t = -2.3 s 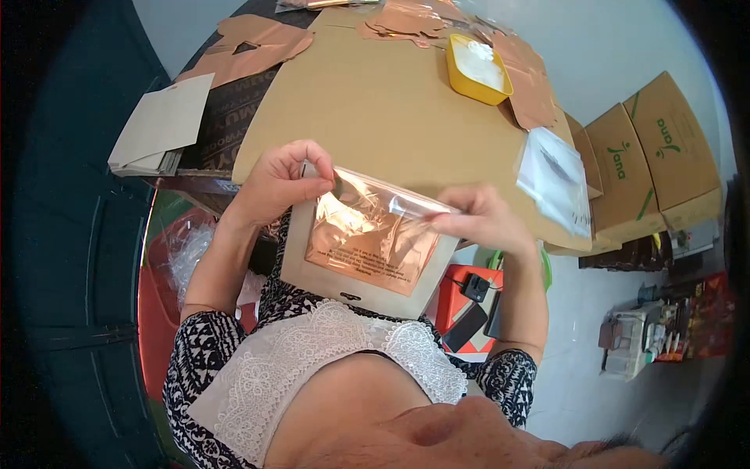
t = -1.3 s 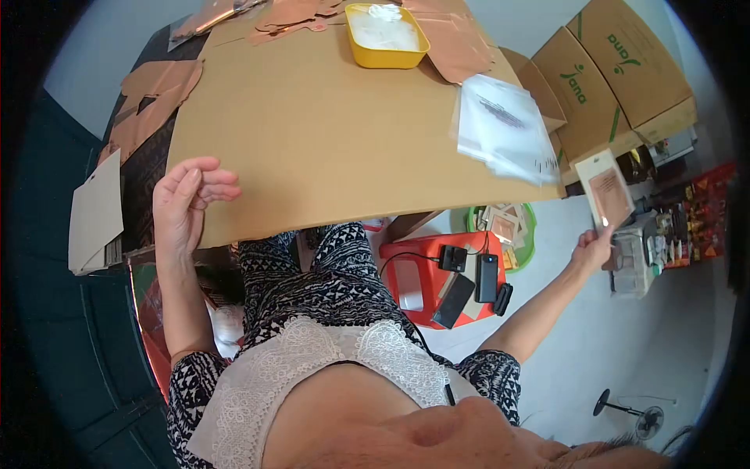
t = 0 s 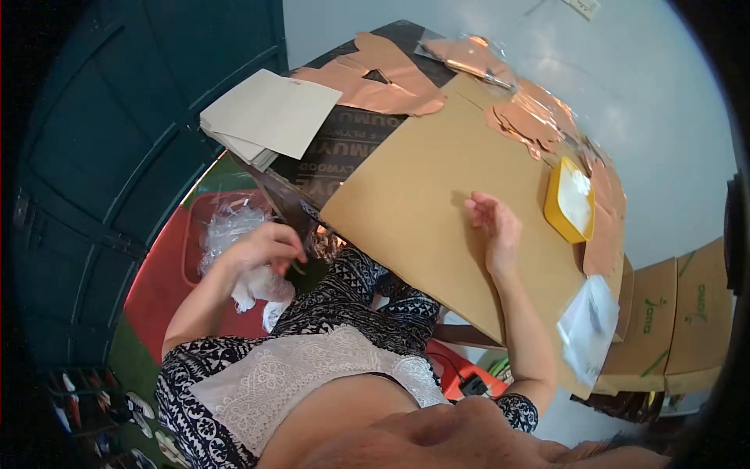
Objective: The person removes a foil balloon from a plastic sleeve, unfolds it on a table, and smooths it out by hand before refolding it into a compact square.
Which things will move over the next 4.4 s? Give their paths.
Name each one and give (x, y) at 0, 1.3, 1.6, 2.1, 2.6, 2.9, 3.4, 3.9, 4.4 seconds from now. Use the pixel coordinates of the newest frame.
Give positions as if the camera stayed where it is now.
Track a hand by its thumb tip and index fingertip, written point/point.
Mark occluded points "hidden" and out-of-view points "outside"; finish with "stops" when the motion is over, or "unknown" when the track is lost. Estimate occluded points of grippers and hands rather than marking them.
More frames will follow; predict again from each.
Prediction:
beige backing card: (274, 113) (256, 98) (252, 100) (277, 95) stops
left hand: (297, 252)/(299, 253) (332, 128)/(332, 76) (306, 145)/(319, 96) (378, 115)/(380, 107) (389, 113)/(389, 111) (395, 116)/(388, 114) (399, 119)/(395, 113) (398, 105)/(388, 103) (399, 104)/(376, 101)
right hand: (500, 202)/(474, 197) (495, 214)/(472, 218) (495, 216)/(473, 221) (493, 215)/(470, 220) (483, 215)/(460, 220) (482, 216)/(459, 221) (478, 219)/(455, 225) (476, 219)/(454, 226) (467, 221)/(454, 231)

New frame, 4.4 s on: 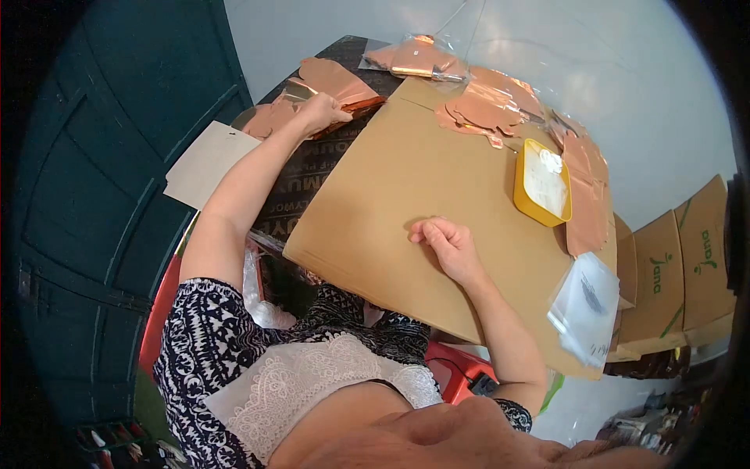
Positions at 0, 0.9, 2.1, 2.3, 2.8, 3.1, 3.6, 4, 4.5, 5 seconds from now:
rose gold foil letter A balloon: (321, 94) (329, 107) (368, 136) (385, 150) (405, 188) (424, 217) (432, 218) (435, 230) stops
left hand: (350, 121)/(327, 122) (321, 75)/(321, 73) unknown

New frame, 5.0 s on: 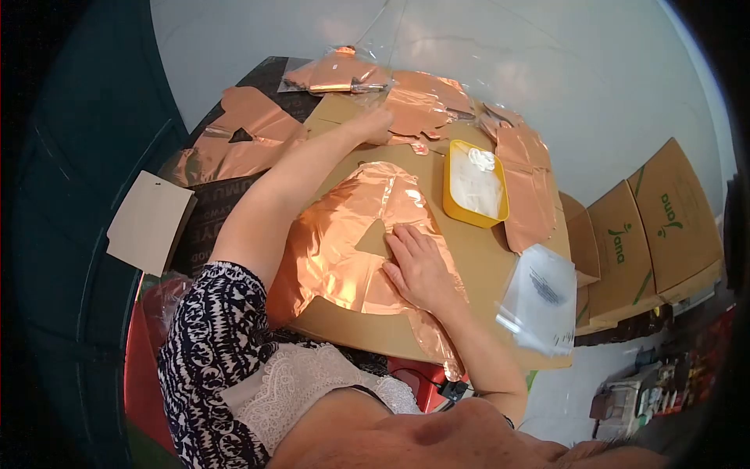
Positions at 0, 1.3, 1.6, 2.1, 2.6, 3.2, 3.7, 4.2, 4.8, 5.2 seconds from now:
left hand: (387, 134)/(384, 122) (403, 94)/(399, 92) (404, 133)/(403, 129) (430, 103)/(425, 99) (386, 91)/(382, 94) (356, 123)/(352, 124) (354, 126)/(357, 121) (356, 128)/(357, 125) (368, 134)/(376, 128) (373, 136)/(378, 129)
right hand: (386, 266)/(393, 237) (387, 267)/(393, 236) (389, 267)/(394, 235) (390, 268)/(395, 236) (389, 269)/(394, 237) (390, 256)/(391, 228) (391, 170)/(390, 164) (392, 141)/(392, 140) (389, 133)/(394, 139) (396, 129)/(396, 128)

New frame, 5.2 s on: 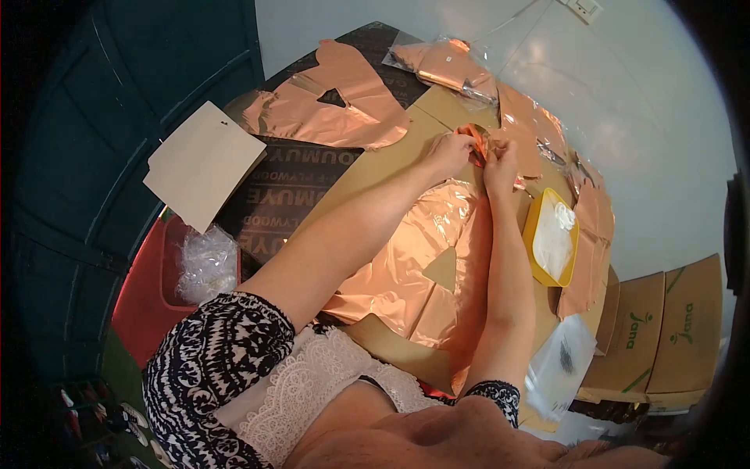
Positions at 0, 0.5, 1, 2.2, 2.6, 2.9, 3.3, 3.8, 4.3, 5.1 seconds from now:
rose gold foil letter T balloon: (504, 149) (504, 151) (505, 150) (547, 126) (569, 134) (580, 163) (505, 237) (454, 259) (448, 270) (423, 268)
left hand: (467, 149)/(474, 143) (469, 147)/(475, 140) (467, 148)/(473, 144) (487, 189)/(484, 171) (486, 188)/(483, 167) (487, 186)/(483, 168) (484, 183)/(480, 168) (467, 178)/(473, 158) (472, 152)/(479, 147) (344, 274)/(363, 264)
right hand: (491, 149)/(492, 148) (479, 153)/(482, 152) (487, 144)/(488, 151) (591, 127)/(588, 125) (622, 131)/(619, 128) (618, 166)/(616, 163) (468, 302)/(471, 295) (413, 358)/(415, 347) (387, 354)/(388, 347) (456, 322)/(468, 305)

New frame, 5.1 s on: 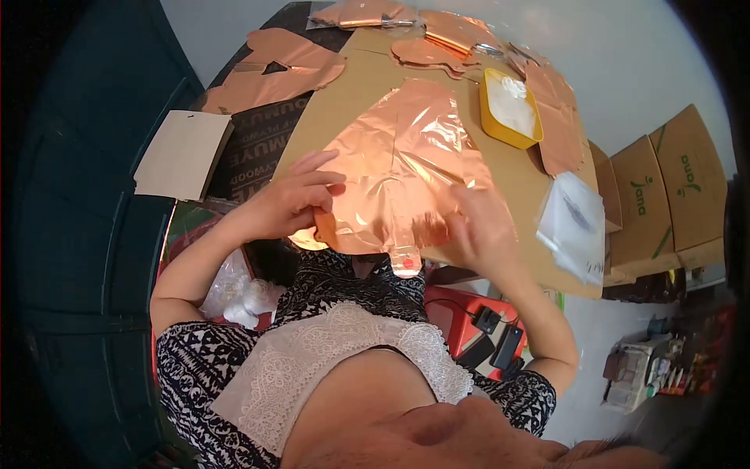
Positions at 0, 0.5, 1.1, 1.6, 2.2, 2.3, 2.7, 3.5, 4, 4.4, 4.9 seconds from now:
left hand: (315, 218)/(328, 197) (362, 268)/(395, 214) (353, 247)/(375, 212) (345, 244)/(367, 210) (352, 248)/(372, 214) (352, 249)/(373, 215) (352, 247)/(371, 214) (355, 272)/(383, 218) (366, 201)/(389, 161) (371, 168)/(386, 136) (335, 156)/(349, 126)
right hand: (455, 219)/(457, 192) (479, 220)/(487, 189) (473, 219)/(480, 189) (475, 217)/(482, 189) (476, 217)/(481, 189) (476, 217)/(481, 189) (477, 218)/(482, 189) (476, 217)/(483, 188) (524, 189)/(527, 180) (550, 148)/(548, 149) (550, 126)/(547, 124)

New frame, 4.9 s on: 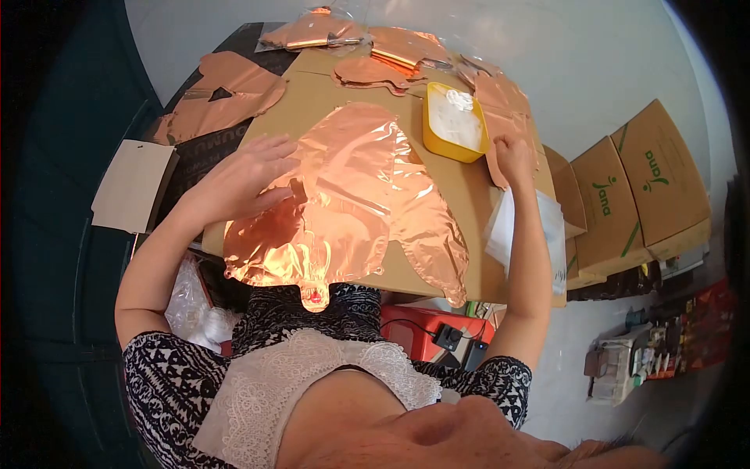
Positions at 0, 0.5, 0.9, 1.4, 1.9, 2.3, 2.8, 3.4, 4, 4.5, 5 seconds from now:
rose gold foil letter F balloon: (506, 123) (507, 125) (507, 124) (502, 125) (506, 112) (513, 88) (439, 88) (359, 121) (407, 164) (448, 158) (335, 195)
left hand: (281, 193)/(292, 163) (281, 196)/(289, 172) (280, 198)/(282, 179) (273, 202)/(268, 188) (273, 200)/(266, 188) (301, 200)/(298, 186) (381, 96)/(402, 143) (362, 39)/(365, 45) (363, 108)/(387, 86) (302, 240)/(304, 237) (271, 225)/(270, 230)
right hand: (500, 142)/(498, 140) (492, 167)/(494, 163) (503, 145)/(507, 145) (523, 122)/(514, 117) (538, 91)/(536, 92) (546, 79)/(538, 68) (499, 128)/(490, 113) (512, 184)/(467, 177) (566, 42)/(558, 34) (600, 51)/(596, 45) (434, 99)/(442, 95)

